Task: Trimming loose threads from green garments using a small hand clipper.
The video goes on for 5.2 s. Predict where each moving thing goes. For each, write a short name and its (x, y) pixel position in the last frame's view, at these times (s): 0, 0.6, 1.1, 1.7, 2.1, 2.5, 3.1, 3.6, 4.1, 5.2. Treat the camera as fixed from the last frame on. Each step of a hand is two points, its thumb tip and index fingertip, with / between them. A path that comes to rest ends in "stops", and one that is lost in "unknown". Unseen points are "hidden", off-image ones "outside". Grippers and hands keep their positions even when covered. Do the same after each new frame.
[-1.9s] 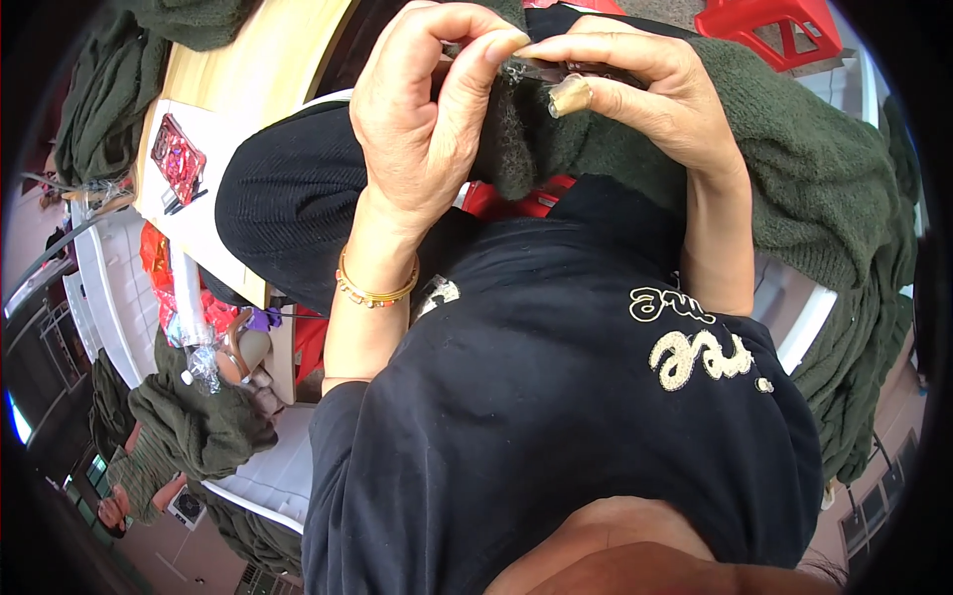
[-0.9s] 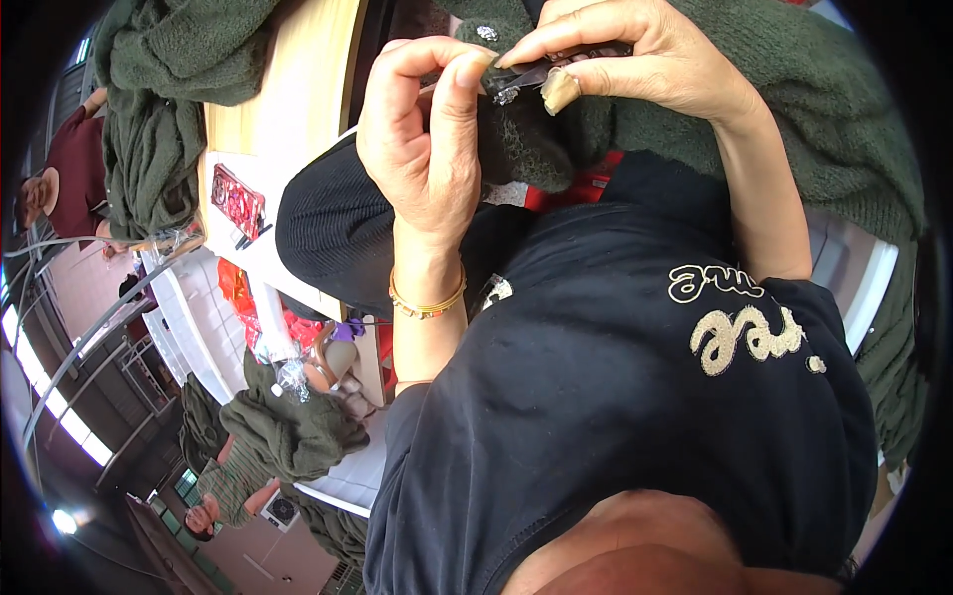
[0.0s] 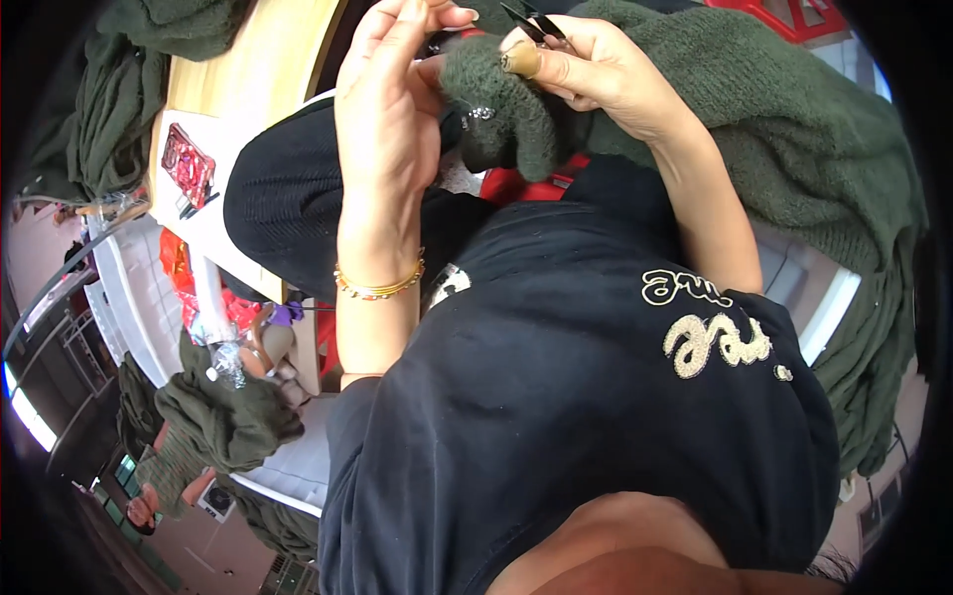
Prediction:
small black thread clipper: (542, 30) outside outside (583, 9) (535, 42) (531, 56) (523, 67) (519, 77) (549, 42) (646, 2)
fuzzy green cardigan: (715, 119) (752, 103) (752, 102) (728, 106) (728, 100) (729, 100) (722, 109) (722, 113) (712, 112) (748, 107)
left hand: (383, 12)/outside (485, 74)/(496, 29) (492, 83)/(506, 55) (454, 50)/(463, 48) (442, 38)/(451, 41) (440, 43)/(452, 39) (442, 53)/(462, 42) (445, 60)/(470, 47) (448, 42)/(465, 38) (511, 124)/(512, 55)
right hand: (511, 72)/(494, 60) outside/(601, 0) outside/(616, 13) (558, 24)/(538, 5) (535, 64)/(499, 20) (530, 75)/(492, 43) (522, 85)/(483, 53) (526, 86)/(487, 66) (519, 88)/(488, 45) (616, 19)/(594, 1)

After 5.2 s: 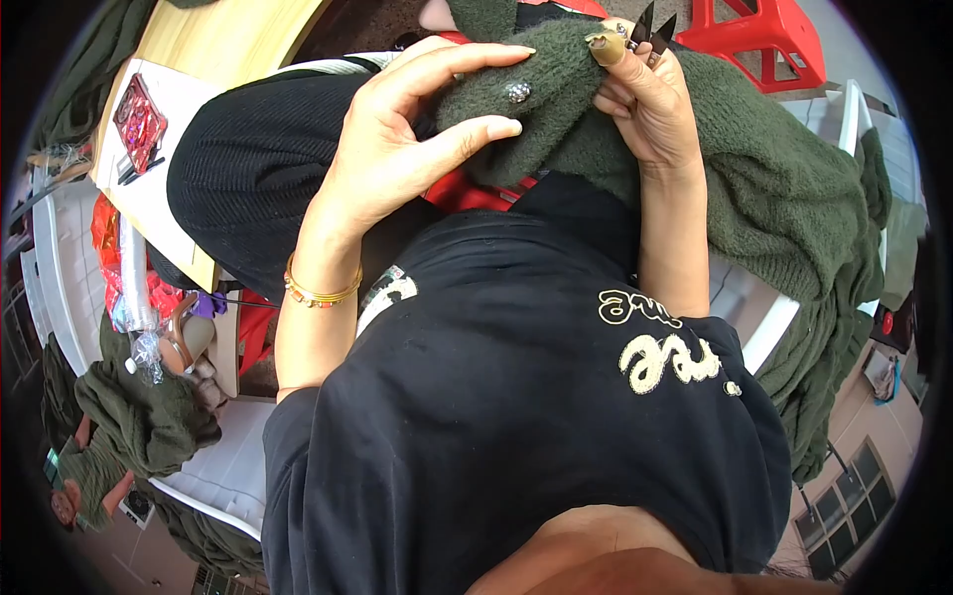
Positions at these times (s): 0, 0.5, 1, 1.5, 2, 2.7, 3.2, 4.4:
small black thread clipper: (649, 42) (648, 46) (603, 46) (545, 68) (529, 92) (764, 91) (799, 96) (670, 41)
fuzzy green cardigan: (715, 149) (717, 150) (701, 148) (700, 142) (696, 143) (684, 154) (669, 128) hidden
left hand: (501, 124)/(520, 59) (501, 96)/(514, 73) (471, 53)/(484, 41) (472, 58)/(481, 45) (490, 65)/(497, 60) outside (604, 94)/(574, 83) unknown
right hand: (618, 50)/(599, 30) (609, 50)/(593, 35) (568, 56)/(555, 36) (538, 85)/(516, 51) (536, 116)/(508, 83) (811, 65)/(781, 20) (824, 99)/(806, 56) (661, 51)/(657, 22)

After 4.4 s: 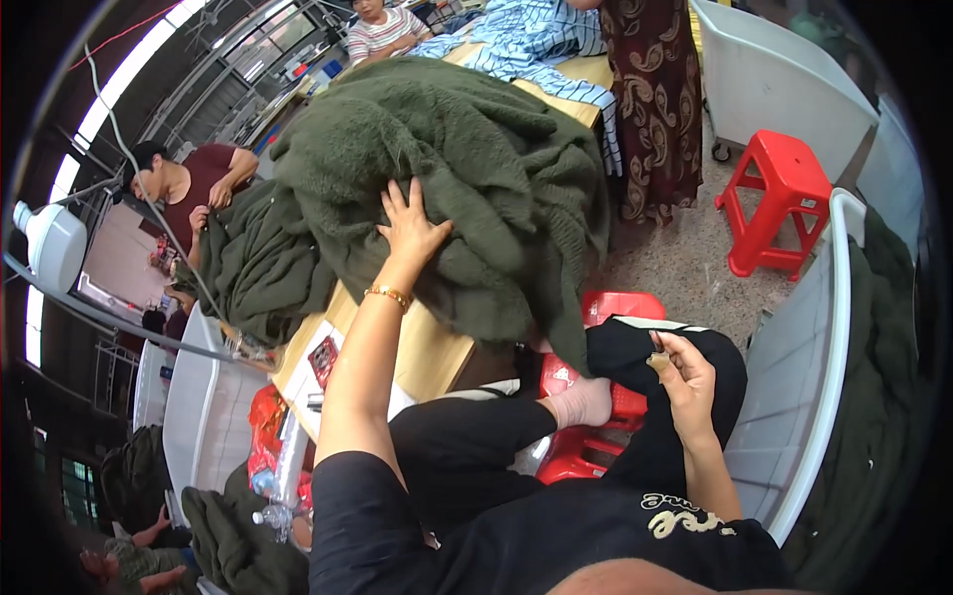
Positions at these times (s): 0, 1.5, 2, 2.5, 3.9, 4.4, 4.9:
fuzzy green cardigan: (432, 186) (440, 176) (385, 197) (410, 190) (473, 171) stops
fuzzy green cardigan: hidden hidden hidden (860, 457) hidden hidden (590, 439)
left hand: (444, 228)/(408, 181) (410, 229)/(410, 214) (434, 242)/(433, 208) (436, 258)/(450, 234) (478, 242)/(482, 211) (454, 263)/(441, 231) (404, 226)/(395, 205)
right hand: (653, 361)/(652, 335) (869, 310)/(873, 295) unknown

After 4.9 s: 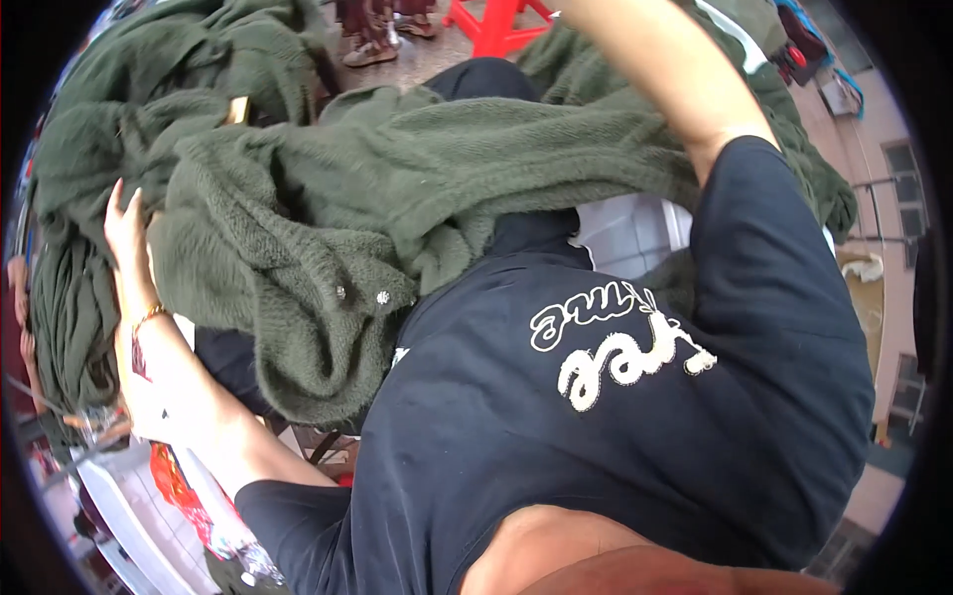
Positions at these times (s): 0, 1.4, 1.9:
fuzzy green cardigan: hidden (661, 69) outside
left hand: (136, 192)/(122, 182) (560, 49)/(560, 45) unknown
right hand: outside (781, 156)/(772, 148) unknown

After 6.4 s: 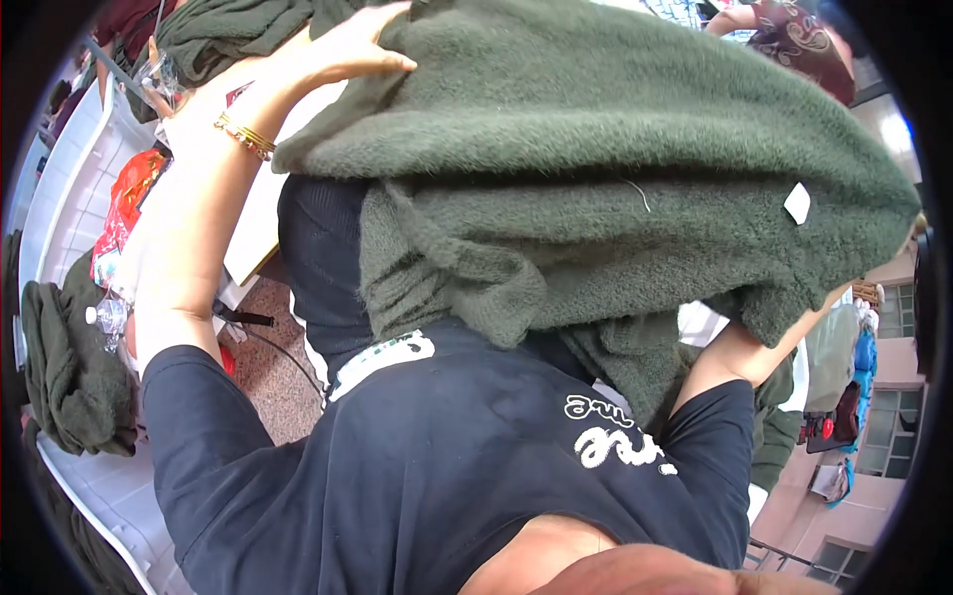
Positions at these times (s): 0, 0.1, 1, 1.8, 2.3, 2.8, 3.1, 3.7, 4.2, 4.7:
small black thread clipper: hidden hidden (636, 127) (650, 157) (641, 165) (681, 172) (688, 180) (691, 186) (644, 175) (617, 161)
fuzzy green cardigan: (596, 141) (566, 145) (506, 203) (511, 209) (558, 232) (546, 234) (534, 241) (535, 239) (550, 239) (548, 229)
left hand: (401, 69)/(396, 19) (392, 101)/(386, 57) (530, 59)/(523, 72) (508, 75)/(509, 69) (596, 154)/(599, 144) (578, 107)/(569, 124) (580, 108)/(586, 110) (557, 132)/(559, 126) (575, 127)/(581, 118) (572, 110)/(583, 103)
right hand: (851, 165)/(852, 146) (839, 184)/(841, 161) (626, 124)/(612, 112) (640, 152)/(619, 139) (623, 155)/(607, 141) (663, 157)/(649, 155) (676, 168)/(663, 161) (675, 169)/(665, 173) (617, 168)/(633, 138) (599, 162)/(599, 134)

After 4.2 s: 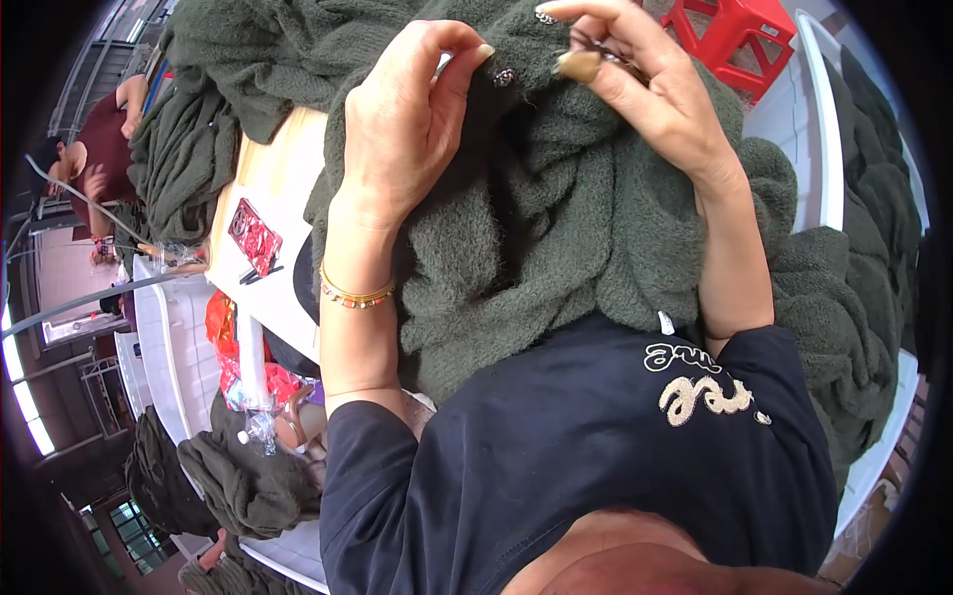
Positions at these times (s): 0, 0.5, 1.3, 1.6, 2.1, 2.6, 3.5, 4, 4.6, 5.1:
small black thread clipper: (610, 55) (569, 55) (532, 62) (530, 69) (530, 82) (530, 91) (593, 58) (585, 66) (584, 72) (487, 71)
fuzzy green cardigan: (536, 216) (522, 210) (534, 209) (534, 211) (535, 217) (530, 221) (501, 219) (497, 219) (501, 220) (493, 218)
left hand: (476, 60)/(470, 46) (451, 47)/(450, 32) (448, 49)/(447, 40) (452, 55)/(458, 42) (454, 62)/(472, 57) (461, 63)/(479, 62) (417, 64)/(431, 73) (405, 81)/(410, 61) (445, 110)/(431, 90) (393, 84)/(397, 73)
right hand: (566, 70)/(559, 16) (545, 74)/(524, 36) (534, 73)/(496, 43) (544, 91)/(501, 65) (541, 103)/(504, 79) (551, 114)/(515, 96) (560, 99)/(539, 68) (552, 93)/(541, 72) (553, 95)/(538, 75) (492, 88)/(454, 55)

